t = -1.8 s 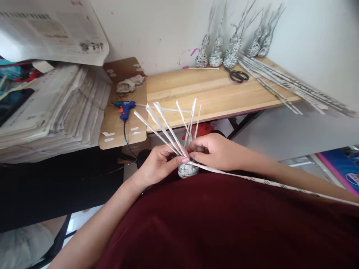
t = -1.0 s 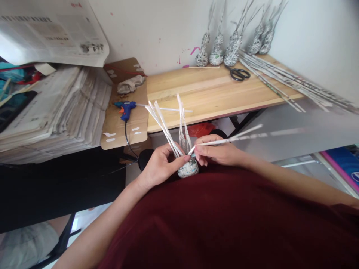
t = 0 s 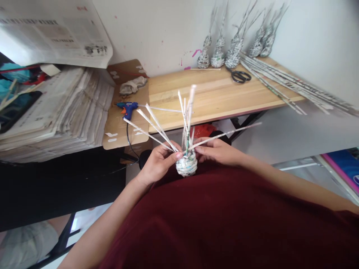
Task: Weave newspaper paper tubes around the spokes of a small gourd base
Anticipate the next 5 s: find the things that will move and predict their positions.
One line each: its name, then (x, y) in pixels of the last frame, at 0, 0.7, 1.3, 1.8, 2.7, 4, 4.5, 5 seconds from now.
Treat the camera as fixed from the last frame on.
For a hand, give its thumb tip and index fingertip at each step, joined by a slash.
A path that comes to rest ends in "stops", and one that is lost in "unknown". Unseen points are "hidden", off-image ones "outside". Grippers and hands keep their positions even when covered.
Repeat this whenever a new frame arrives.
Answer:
left hand: (184, 155)/(181, 155) (180, 156)/(181, 156) (180, 156)/(175, 151) (185, 156)/(181, 156) (188, 159)/(186, 160) (193, 163)/(192, 164) (195, 164)/(191, 166) (192, 163)/(188, 165)
right hand: (194, 150)/(190, 151) (189, 152)/(188, 150) (191, 159)/(192, 157) (188, 158)/(191, 158) (195, 160)/(196, 156) (191, 157)/(191, 157) (189, 153)/(191, 150) (190, 158)/(190, 158)

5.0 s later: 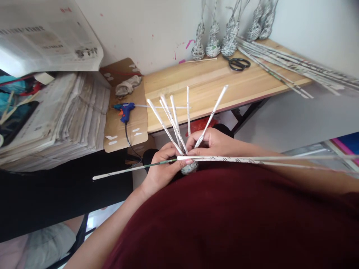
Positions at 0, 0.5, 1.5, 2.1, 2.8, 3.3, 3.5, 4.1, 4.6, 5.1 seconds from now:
left hand: (192, 160)/(188, 162) (191, 154)/(188, 156) (189, 153)/(184, 158) (190, 154)/(182, 158) (190, 154)/(188, 157) (191, 154)/(190, 157) stops
right hand: (190, 155)/(189, 155) (195, 156)/(196, 153) (194, 156)/(193, 151) (198, 152)/(185, 138) (197, 148)/(191, 152) (195, 151)/(192, 153) (195, 151)/(196, 154) (193, 153)/(191, 151) (189, 147)/(189, 147) (199, 161)/(192, 152)

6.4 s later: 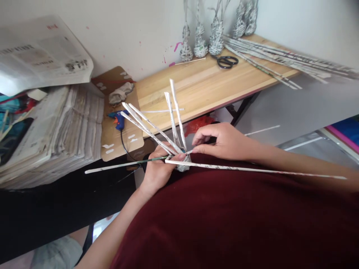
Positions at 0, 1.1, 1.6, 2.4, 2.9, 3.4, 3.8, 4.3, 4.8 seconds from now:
left hand: (185, 155)/(182, 157) (189, 160)/(186, 159) (191, 162)/(185, 154) (194, 159)/(188, 158) (192, 158)/(186, 157) stops
right hand: (194, 151)/(195, 149) (191, 149)/(191, 155) (190, 152)/(188, 151) (190, 145)/(194, 148) (188, 148)/(191, 150) (194, 144)/(194, 143) (194, 143)/(189, 144) (192, 142)/(197, 147) (183, 144)/(187, 145)

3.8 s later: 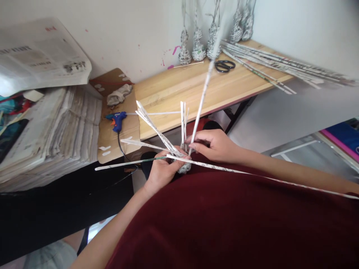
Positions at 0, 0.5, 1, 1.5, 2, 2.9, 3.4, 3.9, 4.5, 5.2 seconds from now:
woven newspaper gourd with paper tube spokes: (183, 164) (183, 164) (183, 164) (183, 164) (182, 162) (179, 162) (178, 162) (176, 158) (157, 117) (151, 87)
left hand: (190, 158)/(186, 157) (188, 157)/(185, 157) (189, 159)/(185, 158) (188, 158)/(185, 157) (186, 157)/(180, 144) (187, 162)/(179, 150) (180, 164)/(177, 147) (184, 155)/(182, 149) (169, 123)/(159, 112) (158, 92)/(146, 80)
right hand: (191, 146)/(186, 146) (189, 145)/(194, 150) (180, 147)/(184, 148) (189, 151)/(184, 152) (192, 158)/(182, 155) (185, 156)/(188, 156) (182, 155)/(186, 154) (186, 156)/(180, 152) (154, 127)/(148, 114) (150, 91)/(148, 86)

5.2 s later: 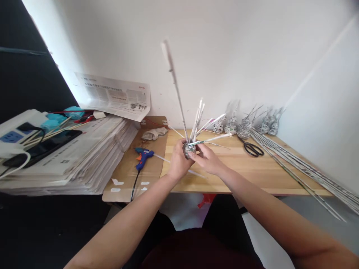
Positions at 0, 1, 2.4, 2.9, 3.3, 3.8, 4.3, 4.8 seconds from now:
woven newspaper gourd with paper tube spokes: (190, 149) (197, 140) (195, 138) (195, 138) (193, 137) (193, 136) (194, 135) (196, 137)
left hand: (193, 155)/(188, 141) (201, 142)/(197, 134) (200, 136)/(195, 132) (195, 132)/(195, 132) (196, 135)/(194, 131) (197, 135)/(194, 131) (199, 136)/(192, 128) (198, 134)/(197, 131)
right hand: (188, 153)/(187, 147) (199, 138)/(195, 137) (208, 128)/(208, 135) (207, 130)/(208, 135) (204, 132)/(206, 142) (199, 138)/(199, 139) stops

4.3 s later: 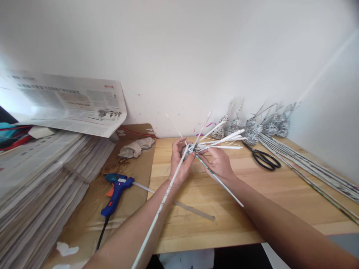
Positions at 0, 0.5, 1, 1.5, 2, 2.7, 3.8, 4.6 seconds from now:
woven newspaper gourd with paper tube spokes: (189, 149) (192, 153) (189, 152) (198, 154) (197, 153) (192, 152) (190, 154) (188, 153)
left hand: (196, 152)/(186, 140) (195, 149)/(193, 143) (195, 149)/(185, 145) (207, 162)/(192, 141) (205, 157)/(197, 144) (199, 150)/(191, 145) (200, 152)/(188, 148) (197, 150)/(188, 148)
right hand: (198, 154)/(199, 155) (200, 153)/(199, 154) (197, 153)/(199, 146) (203, 146)/(200, 149) (205, 146)/(205, 154) (201, 149)/(200, 159) (197, 153)/(193, 154) (195, 155)/(190, 150)

